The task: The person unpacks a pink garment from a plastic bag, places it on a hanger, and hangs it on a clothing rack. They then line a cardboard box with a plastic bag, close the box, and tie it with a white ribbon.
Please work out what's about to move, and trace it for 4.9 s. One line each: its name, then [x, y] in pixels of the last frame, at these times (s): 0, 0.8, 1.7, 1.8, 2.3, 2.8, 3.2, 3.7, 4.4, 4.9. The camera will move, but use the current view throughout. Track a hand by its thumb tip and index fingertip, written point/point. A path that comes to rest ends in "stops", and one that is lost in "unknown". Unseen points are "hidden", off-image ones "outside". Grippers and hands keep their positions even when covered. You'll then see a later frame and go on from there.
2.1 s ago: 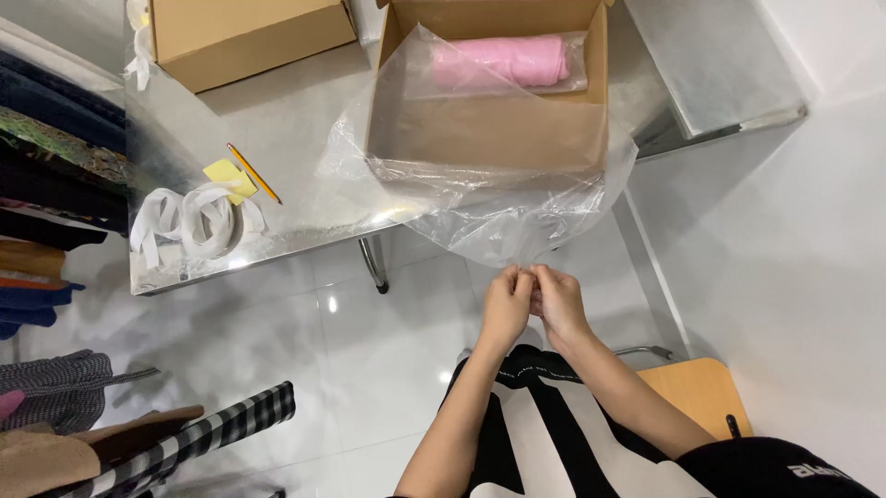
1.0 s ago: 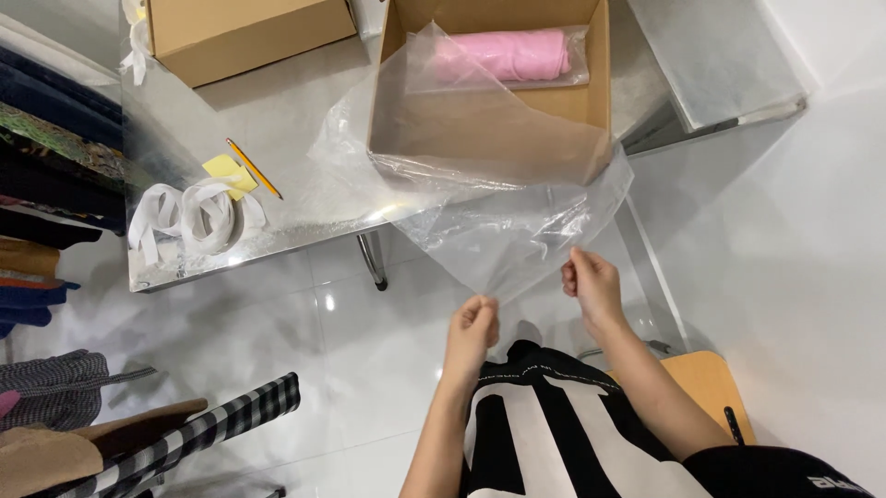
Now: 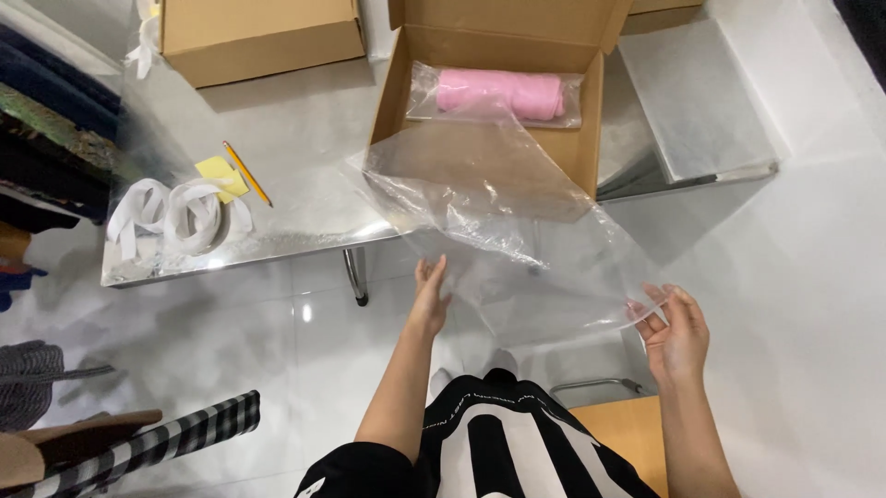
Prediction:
clear plastic zip bag: [505, 228] [436, 243] [442, 230] [456, 219] [484, 145] [427, 115] [427, 144] [433, 114] [425, 134] [482, 86]
left hand: [446, 250]/[423, 262] [369, 304]/[372, 296] [334, 268]/[335, 260] [341, 246]/[341, 238] [294, 101]/[323, 102] [291, 35]/[309, 49] [325, 60]/[334, 75] [328, 46]/[317, 40] [341, 126]/[348, 135] [389, 55]/[391, 38]
right hand: [672, 293]/[668, 291] [581, 257]/[570, 257] [564, 213]/[562, 207] [586, 189]/[587, 183] [623, 78]/[619, 39] [531, 17]/[515, 24] [512, 68]/[508, 71] [510, 50]/[532, 26] [487, 124]/[499, 127] [567, 95]/[570, 85]

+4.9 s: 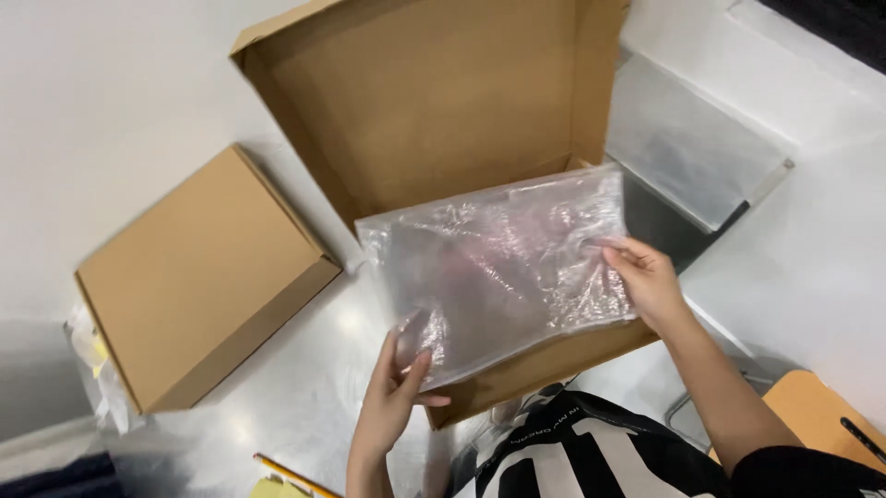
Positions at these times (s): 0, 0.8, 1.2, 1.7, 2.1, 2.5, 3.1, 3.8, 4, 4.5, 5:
clear plastic zip bag: [498, 274] [696, 132] [666, 132] [675, 114] [681, 135] stops
clear plastic zip bag: [490, 242] [490, 242] [490, 242] [490, 242] [490, 242] [493, 242] [502, 258] [521, 329] [519, 345] [541, 359] [572, 393]
pink T-shirt: [505, 249] [505, 249] [505, 249] [505, 249] [505, 249] [496, 239] [508, 263] [532, 249] [518, 258] stops
left hand: [428, 357]/[403, 315] [652, 103]/[610, 104] [644, 157]/[608, 155] [660, 160]/[627, 156] [606, 186]/[593, 187] [493, 306]/[493, 295] [454, 288]/[456, 278] [461, 347]/[466, 353] [489, 377]/[492, 371] [577, 459]/[563, 453] outside
right hand: [603, 254]/[596, 239] [770, 173]/[769, 172] [749, 168]/[750, 169] [706, 147]/[696, 130] [686, 159]/[686, 137] [518, 269]/[480, 227] [502, 258]/[496, 252] [520, 262]/[516, 211] [553, 253]/[546, 226] [686, 395]/[676, 391] [743, 487]/[736, 494]

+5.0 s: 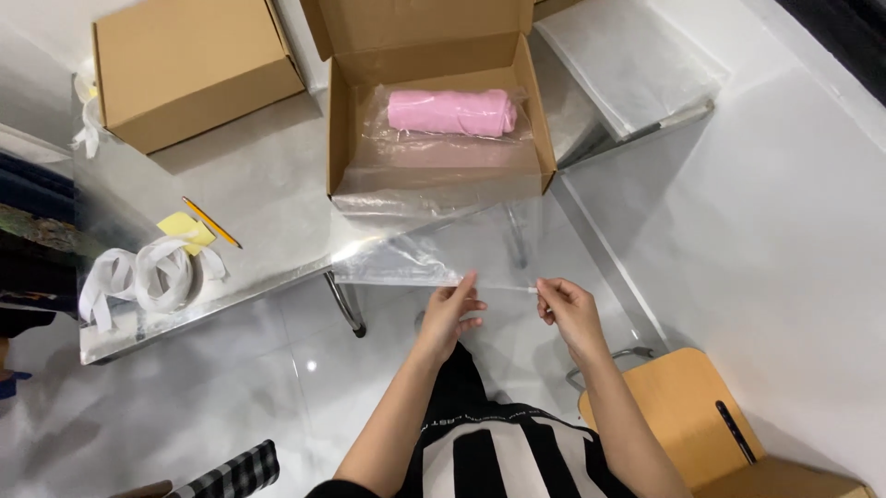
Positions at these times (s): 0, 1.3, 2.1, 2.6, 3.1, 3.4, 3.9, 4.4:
clear plastic zip bag: [443, 201] [468, 210] [473, 215] [478, 214] [483, 214] [485, 201] [497, 210] [482, 182]
left hand: [474, 273]/[473, 289] [378, 297]/[379, 325] [494, 292]/[494, 281] [438, 294]/[451, 296] [394, 282]/[416, 256] [395, 263]/[429, 219] [404, 245]/[430, 179] [397, 257]/[441, 222]
right hand: [539, 283]/[534, 292] [588, 264]/[589, 280] [594, 269]/[596, 288] [601, 270]/[602, 287] [598, 271]/[580, 284] [529, 252]/[521, 264] [515, 287]/[503, 318] [472, 144]/[487, 126]

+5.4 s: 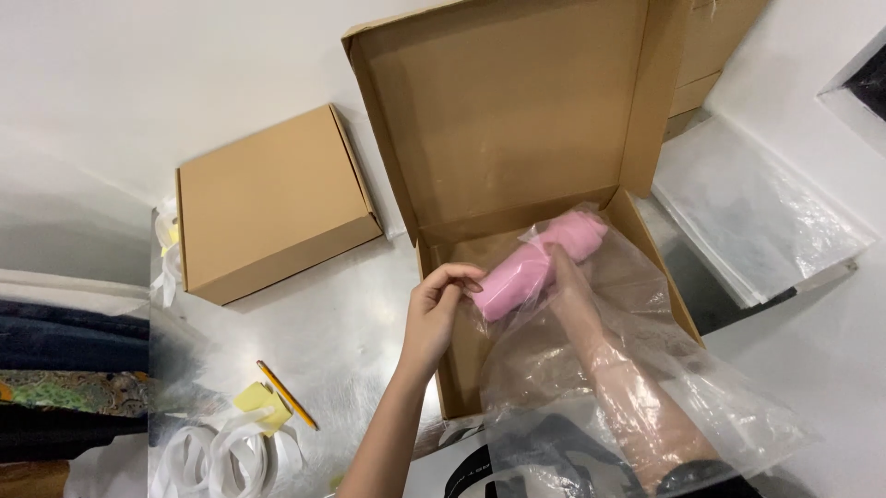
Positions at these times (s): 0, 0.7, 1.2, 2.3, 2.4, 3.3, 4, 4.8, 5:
clear plastic zip bag: [602, 353] [621, 281] [564, 230] [459, 247] stops
pink T-shirt: [540, 263] [523, 216] [525, 198] [759, 266] [835, 345] outside outside outside outside
left hand: [457, 288]/[483, 276] [487, 197]/[486, 196] [372, 212]/[378, 212] [594, 252]/[597, 222] [687, 286]/[704, 271] outside outside outside outside
right hand: [543, 243]/[578, 254] [531, 163]/[512, 169] [542, 181]/[538, 174] [724, 278]/[766, 213] [801, 331]/[819, 274] outside outside outside outside

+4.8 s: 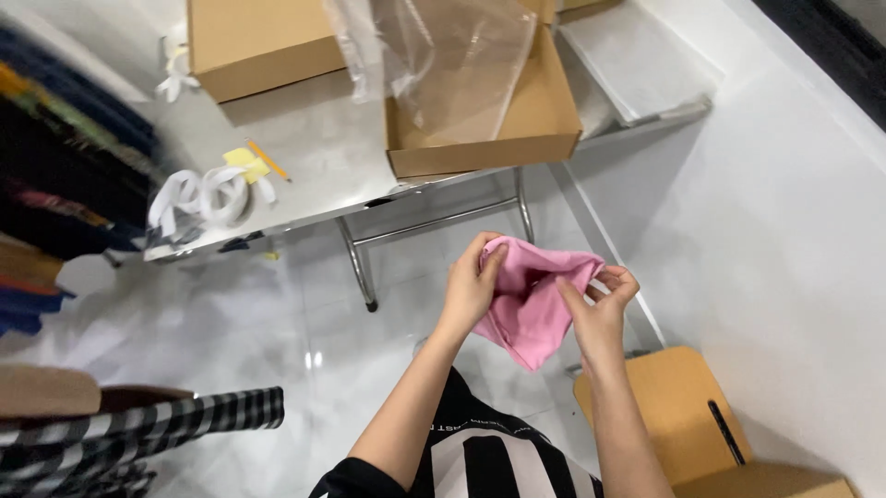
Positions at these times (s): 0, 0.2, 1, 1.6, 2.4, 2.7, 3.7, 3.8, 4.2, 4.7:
pink T-shirt: [533, 297] [478, 315] [176, 299] [23, 290] outside outside [135, 345] [171, 341] [214, 298] [252, 281]
white wire hanger: hidden hidden outside outside outside outside [121, 204] [135, 207] [171, 202] [248, 110]
left hand: [506, 248]/[511, 240] [492, 254]/[496, 242] [128, 361]/[133, 352] outside outside outside [93, 287]/[99, 304] [122, 273]/[130, 288] [187, 234]/[209, 254] [238, 254]/[233, 251]
right hand: [558, 281]/[605, 266] [492, 279]/[509, 248] [157, 204]/[163, 219] [82, 244]/[90, 253] outside outside [243, 244]/[228, 243] [268, 258]/[254, 258] [274, 230]/[256, 241] [287, 114]/[285, 130]

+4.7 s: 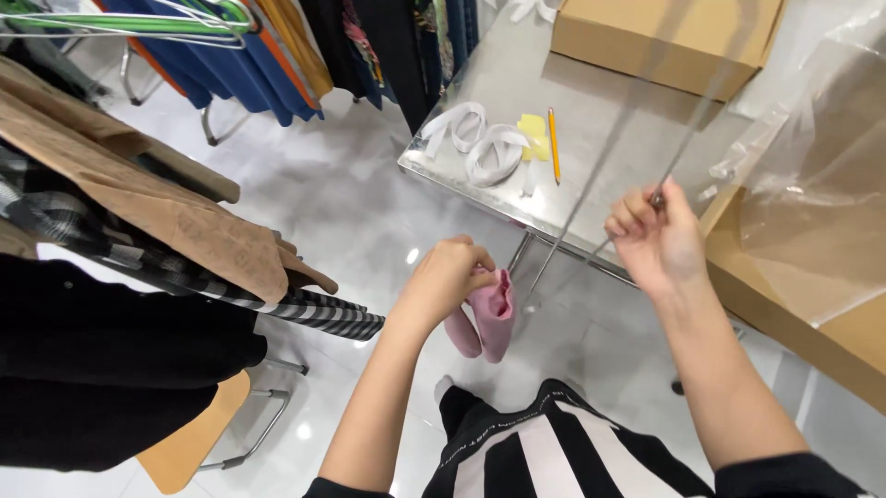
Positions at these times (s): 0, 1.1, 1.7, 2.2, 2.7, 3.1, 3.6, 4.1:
pink T-shirt: [485, 315] [371, 290] [375, 262] [475, 298] [435, 277] [421, 271] [383, 255] [337, 142]
white wire hanger: [637, 159] [463, 232] [424, 240] [468, 250] [447, 234] [408, 214] [349, 184] [267, 8]
left hand: [494, 281]/[489, 271] [294, 280]/[294, 274] [319, 261]/[327, 255] [410, 241]/[411, 234] [357, 224]/[352, 223] [312, 195]/[313, 195] [303, 152]/[308, 149] [235, 87]/[247, 78]
right hand: [662, 176]/[647, 199] [505, 195]/[493, 214] [451, 217]/[445, 215] [495, 248]/[496, 237] [568, 290]/[572, 297] [570, 293]/[570, 288] [449, 308]/[440, 293] [360, 113]/[350, 110]

